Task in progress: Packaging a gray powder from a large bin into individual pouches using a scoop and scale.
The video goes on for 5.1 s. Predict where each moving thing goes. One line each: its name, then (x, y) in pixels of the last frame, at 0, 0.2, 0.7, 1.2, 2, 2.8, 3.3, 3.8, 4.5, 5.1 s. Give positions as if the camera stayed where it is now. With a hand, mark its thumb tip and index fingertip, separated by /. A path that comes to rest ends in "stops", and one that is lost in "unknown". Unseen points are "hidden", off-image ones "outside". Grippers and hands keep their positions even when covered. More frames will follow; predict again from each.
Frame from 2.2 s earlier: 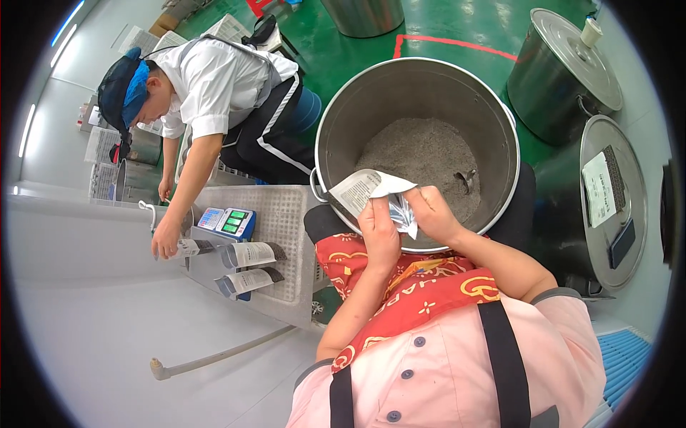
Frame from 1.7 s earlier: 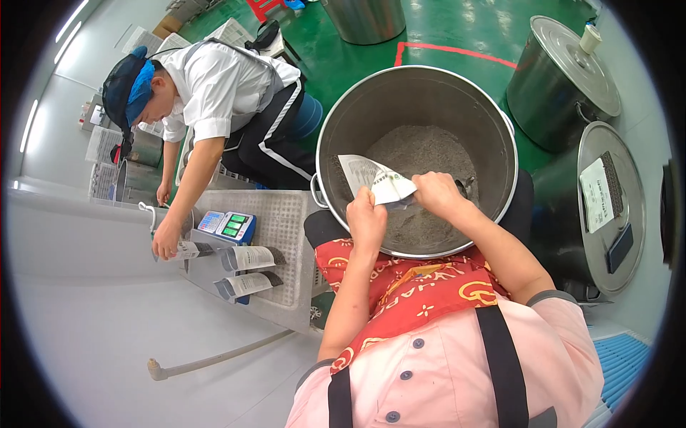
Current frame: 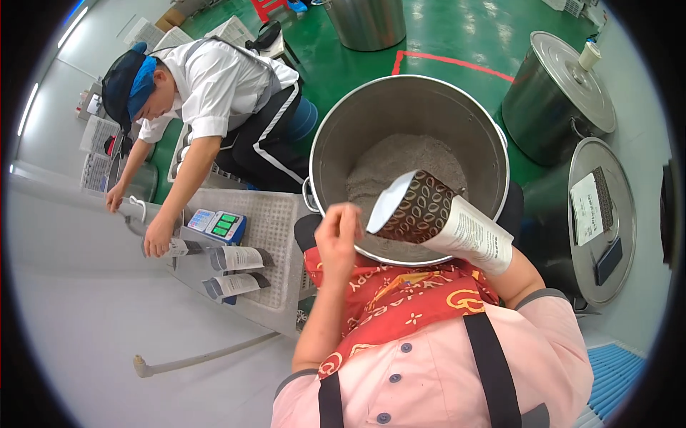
white and brown stand-up pouch: (442, 221) (438, 237) (402, 213) (414, 232) (338, 170) (334, 173) (333, 177) (334, 173) (342, 178) (380, 205)
metal scoop: (452, 195) (452, 195) (452, 195) (452, 195) (450, 198) (398, 212) (404, 219) (381, 227) (389, 209) (408, 185)
left hand: (367, 218)/(370, 216) (384, 215)/(388, 209) (334, 209)/(335, 195) (406, 238)/(413, 223) (341, 196)/(341, 190) (332, 200)/(330, 192) (329, 203)/(327, 195) (330, 199)/(328, 192) (342, 198)/(342, 195) (376, 220)/(379, 217)
right hand: (410, 228)/(400, 212) (414, 228)/(398, 217) (502, 255)/(475, 235) (421, 241)/(419, 236) (462, 203)/(461, 199) (404, 221)/(406, 224) (410, 225)/(411, 226) (402, 226)/(406, 224) (423, 205)/(426, 202) (446, 171)/(454, 165)

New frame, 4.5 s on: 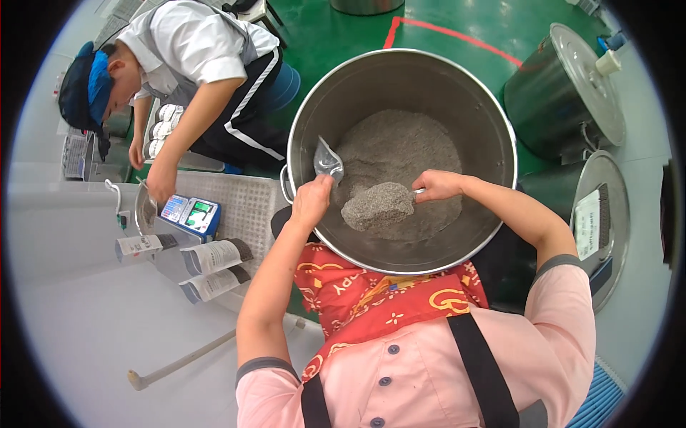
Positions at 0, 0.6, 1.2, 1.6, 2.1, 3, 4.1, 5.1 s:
white and brown stand-up pouch: (328, 164) (370, 197) (378, 202) (376, 196) (379, 199) (390, 225) (226, 238) (220, 233)
metal scoop: (381, 205) (407, 180) (395, 194) (381, 198) (429, 161) (447, 191) stops
left hand: (326, 187)/(327, 183) (365, 215)/(368, 211) (375, 217)/(376, 216) (373, 217)/(375, 215) (368, 214)/(371, 210) (368, 248)/(372, 243) (208, 245)/(205, 249) (354, 223)/(359, 193)
right hand: (418, 201)/(422, 196) (450, 171)/(459, 163) (425, 170)/(427, 169) (406, 196)/(406, 191) (449, 165)/(451, 164) (393, 166)/(393, 156) (399, 216)/(403, 221) (393, 230)/(392, 226)

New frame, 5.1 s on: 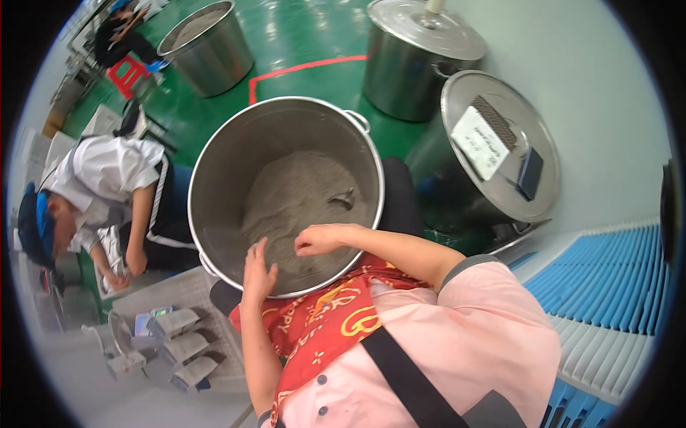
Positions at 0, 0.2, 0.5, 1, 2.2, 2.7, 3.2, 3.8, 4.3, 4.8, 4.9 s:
white and brown stand-up pouch: (483, 137) (483, 137) (483, 137) (487, 133) (482, 131) (433, 112) (267, 254) (261, 246) (260, 258) (265, 253) (256, 249)
left hand: (273, 265)/(263, 239) (296, 275)/(292, 259) (299, 267)/(293, 254) (298, 267)/(291, 254) (299, 261)/(292, 252) (298, 249)/(293, 237) (264, 258)/(275, 247) (279, 251)/(284, 252) (270, 251)/(284, 245) (255, 247)/(274, 245) (266, 240)/(280, 245)
right hand: (305, 254)/(306, 252) (375, 176)/(372, 170) (479, 157)/(487, 144) (476, 167)/(483, 151) (489, 146)/(492, 148) (439, 123)/(445, 130) (282, 266)/(297, 259) (271, 256)/(291, 259) (275, 243)/(286, 264) (279, 234)/(286, 256) (274, 233)/(286, 245)

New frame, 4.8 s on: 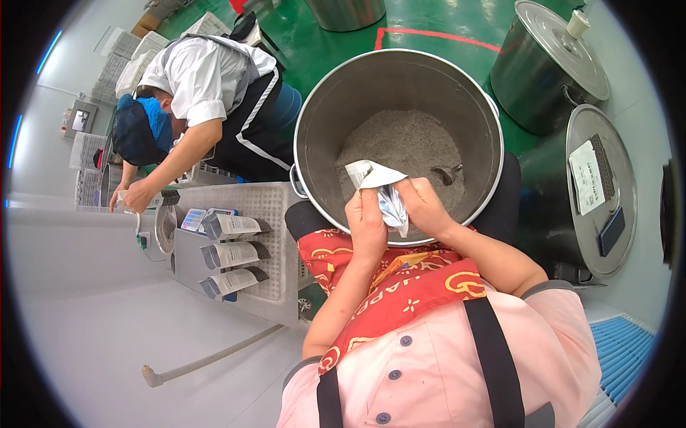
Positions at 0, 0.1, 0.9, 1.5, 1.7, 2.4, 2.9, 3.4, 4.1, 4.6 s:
white and brown stand-up pouch: (378, 190) (369, 184) (365, 157) (396, 163) (397, 148) (431, 193) (443, 228) (419, 208) (409, 215) (327, 162)
left hand: (367, 181)/(386, 187) (379, 179)/(390, 189) (373, 186)/(368, 190) (442, 214)/(435, 215) (443, 215)/(436, 216) (425, 242)/(426, 237) (388, 217)/(389, 214) (332, 204)/(333, 201) (393, 224)/(399, 215) (335, 188)/(330, 179)
right hand: (395, 178)/(392, 203) (390, 175)/(394, 192) (387, 186)/(378, 178) (382, 150)/(367, 141) (397, 159)/(378, 146) (436, 203)/(412, 180) (424, 235)/(397, 205) (503, 224)/(476, 194) (420, 225)/(421, 217) (458, 173)/(459, 165)

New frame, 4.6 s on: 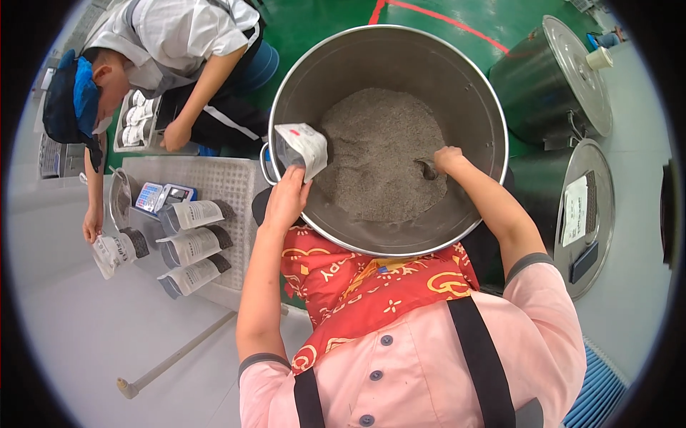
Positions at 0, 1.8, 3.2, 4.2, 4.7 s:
white and brown stand-up pouch: (302, 149) (297, 143) (357, 182) (373, 180) (367, 176)
metal scoop: (427, 168) (372, 200) (394, 173) (378, 182) (400, 152)
left hand: (310, 181)/(305, 170) (296, 177)/(296, 166) (346, 200)/(345, 198) (366, 190)/(369, 188) (355, 192)/(356, 189)
right hand: (440, 169)/(442, 161) (397, 202)/(398, 200) (440, 159)/(440, 149) (407, 156)/(412, 156) (439, 141)/(440, 142)

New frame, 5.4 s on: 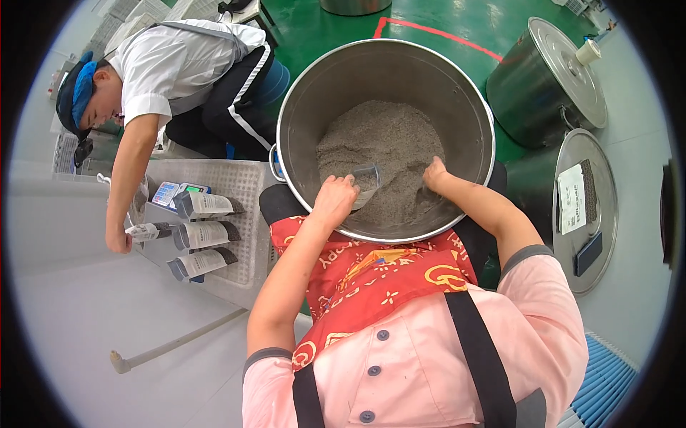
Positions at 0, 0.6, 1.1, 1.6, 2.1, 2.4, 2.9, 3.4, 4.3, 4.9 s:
white and brown stand-up pouch: (363, 184) (351, 182) (358, 193) (356, 184) (369, 202) (380, 195) (325, 213) (221, 303) (211, 282) (211, 282)
metal scoop: (422, 184) (398, 200) (368, 166) (412, 145) (412, 162) (412, 171) stops
left hand: (349, 195)/(349, 194) (338, 194)/(338, 194) (351, 192)/(348, 194) (347, 194)/(345, 196) (357, 207)/(358, 207) (360, 220)/(362, 218) (293, 283)/(294, 270) (202, 322)/(202, 327) (192, 290)/(185, 291) (366, 212)/(373, 196)
right hand: (431, 183)/(430, 177) (431, 182)/(432, 182) (407, 169)/(406, 163) (429, 138)/(431, 141) (373, 171)/(370, 163) (368, 149)/(368, 163) (384, 219)/(390, 219) (397, 201)/(402, 199) (398, 194)/(402, 192) (402, 198)/(402, 194)

